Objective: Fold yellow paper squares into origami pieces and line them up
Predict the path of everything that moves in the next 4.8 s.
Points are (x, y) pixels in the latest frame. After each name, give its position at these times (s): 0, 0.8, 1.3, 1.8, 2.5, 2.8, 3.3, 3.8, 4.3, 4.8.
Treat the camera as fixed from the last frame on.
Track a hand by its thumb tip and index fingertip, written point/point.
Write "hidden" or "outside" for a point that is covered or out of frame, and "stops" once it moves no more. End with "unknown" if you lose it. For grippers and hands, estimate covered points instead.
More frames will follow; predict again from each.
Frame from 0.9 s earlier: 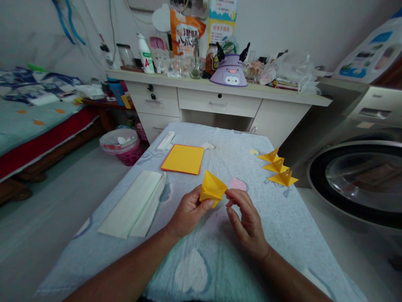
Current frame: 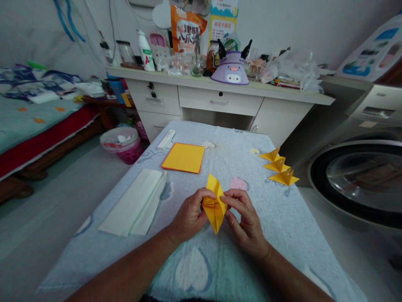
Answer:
partly folded yellow origami paper: (215, 204) (217, 201) (218, 201) (221, 204) (220, 207) (220, 211) (220, 214) stops
left hand: (209, 209)/(215, 198) (211, 207)/(218, 207) (217, 209)/(217, 208) (219, 212)/(220, 212) (227, 217)/(221, 210) (228, 223)/(221, 212) (228, 224)/(218, 216) (230, 224)/(223, 217) (230, 225)/(221, 220) (230, 225)/(221, 221)
right hand: (228, 214)/(221, 200) (228, 213)/(224, 202) (226, 209)/(222, 211) (229, 204)/(223, 208) (227, 207)/(225, 212) (229, 204)/(226, 213) (227, 209)/(226, 213) (227, 210)/(229, 215) (228, 211)/(231, 217) (226, 218)/(229, 217)

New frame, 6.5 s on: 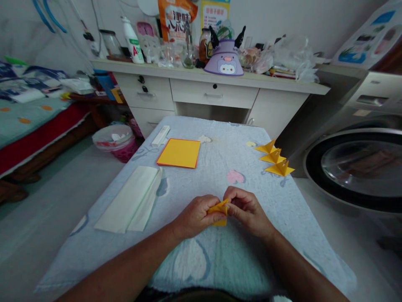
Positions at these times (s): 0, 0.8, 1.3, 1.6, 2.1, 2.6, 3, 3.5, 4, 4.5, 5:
partly folded yellow origami paper: (219, 209) (216, 204) (218, 193) (217, 192) (218, 197) (223, 204) (221, 201) (224, 201) (223, 204) (223, 205) (221, 202)
left hand: (226, 215)/(217, 217) (224, 208)/(216, 212) (220, 202)/(216, 207) (219, 200)/(219, 200) (220, 205)/(219, 206) (221, 211)/(219, 214) (222, 209)/(216, 215) (222, 204)/(213, 215) (222, 206)/(211, 217) (221, 202)/(214, 212) (215, 197)/(212, 209)
right hand: (226, 205)/(227, 208) (218, 210)/(221, 208) (218, 207)/(221, 205) (219, 203)/(220, 207) (223, 198)/(224, 204) (234, 188)/(235, 194) (221, 203)/(227, 182) (221, 198)/(225, 202) (239, 182)/(233, 189) (222, 198)/(226, 202) (239, 182)/(235, 194)

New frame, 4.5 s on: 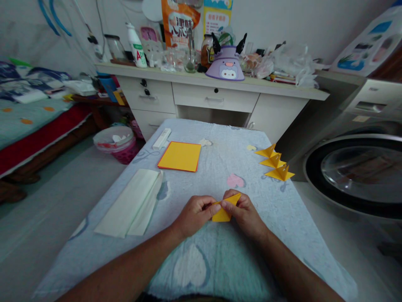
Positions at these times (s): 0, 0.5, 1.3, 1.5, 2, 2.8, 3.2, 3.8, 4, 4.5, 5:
partly folded yellow origami paper: (224, 210) (222, 207) (220, 203) (216, 194) (211, 201) (211, 203) stops
left hand: (221, 206)/(214, 217) (216, 201)/(212, 213) (220, 211)/(220, 213) (210, 194)/(209, 201) (208, 189)/(204, 184) (207, 189)/(213, 188) (207, 198)/(214, 190) (210, 194)/(215, 189) (210, 194)/(216, 189) (205, 202)/(211, 198) (209, 197)/(209, 195)
right hand: (222, 202)/(226, 207) (240, 187)/(235, 199) (232, 194)/(235, 200) (231, 195)/(234, 203) (225, 197)/(222, 191) (220, 203)/(216, 197) (221, 201)/(218, 197) (220, 202)/(218, 195) (222, 202)/(219, 197) (223, 204)/(219, 202) (221, 199)/(218, 199)

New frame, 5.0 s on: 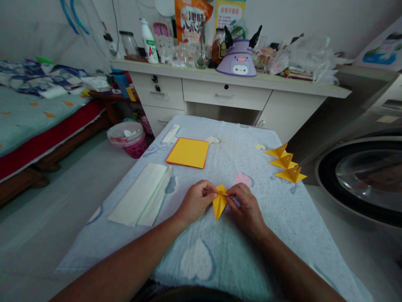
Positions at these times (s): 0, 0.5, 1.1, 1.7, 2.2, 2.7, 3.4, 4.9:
right hand: (228, 197)/(225, 197) (225, 200)/(222, 202) (227, 198)/(224, 197) (227, 204)/(216, 202) (233, 209)/(217, 204) (236, 204)/(227, 202) (227, 206)/(218, 197) (226, 198)/(216, 187)

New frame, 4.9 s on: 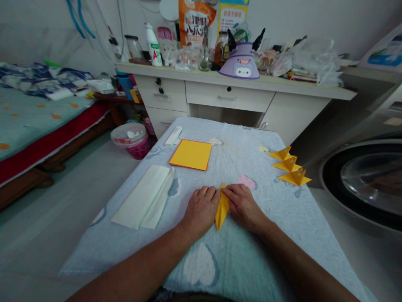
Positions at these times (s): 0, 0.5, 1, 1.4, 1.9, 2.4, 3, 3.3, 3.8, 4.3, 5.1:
left hand: (216, 201)/(220, 193) (216, 201)/(220, 193) (216, 201)/(220, 194) (217, 202)/(220, 194) (217, 202)/(220, 195) (222, 206)/(223, 203) (223, 206)/(225, 201) (222, 207)/(223, 204) (222, 206)/(225, 202) (216, 199)/(221, 199) (217, 199)/(217, 201)
right hand: (229, 200)/(218, 190) (229, 201)/(219, 189) (227, 202)/(218, 189) (223, 201)/(219, 188) (224, 197)/(223, 184) (224, 200)/(223, 183) (225, 208)/(218, 193) (225, 200)/(221, 186) (228, 196)/(228, 178) (227, 202)/(230, 200) (230, 201)/(228, 197)

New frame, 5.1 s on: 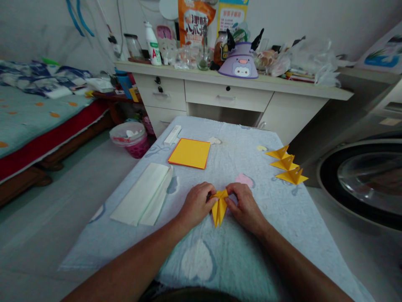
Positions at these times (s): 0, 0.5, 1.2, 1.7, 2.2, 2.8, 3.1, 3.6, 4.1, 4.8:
partly folded yellow origami paper: (219, 206) (220, 201) (225, 198) (223, 193) (222, 199) (216, 200) stops
left hand: (215, 197)/(215, 199) (216, 196)/(217, 188) (220, 196)/(224, 196) (222, 191)/(226, 192) (220, 193)/(222, 186) (209, 195)/(217, 192) (206, 202)/(216, 193) (212, 190)/(213, 194) (210, 192)/(212, 192) (214, 193)/(219, 192)
right hand: (228, 199)/(226, 195) (227, 196)/(225, 194) (227, 200)/(231, 199) (231, 196)/(231, 198) (229, 195)/(230, 196) (226, 203)/(220, 196) (225, 204)/(220, 197) (227, 196)/(223, 193) (226, 202)/(216, 198) (224, 205)/(214, 198)

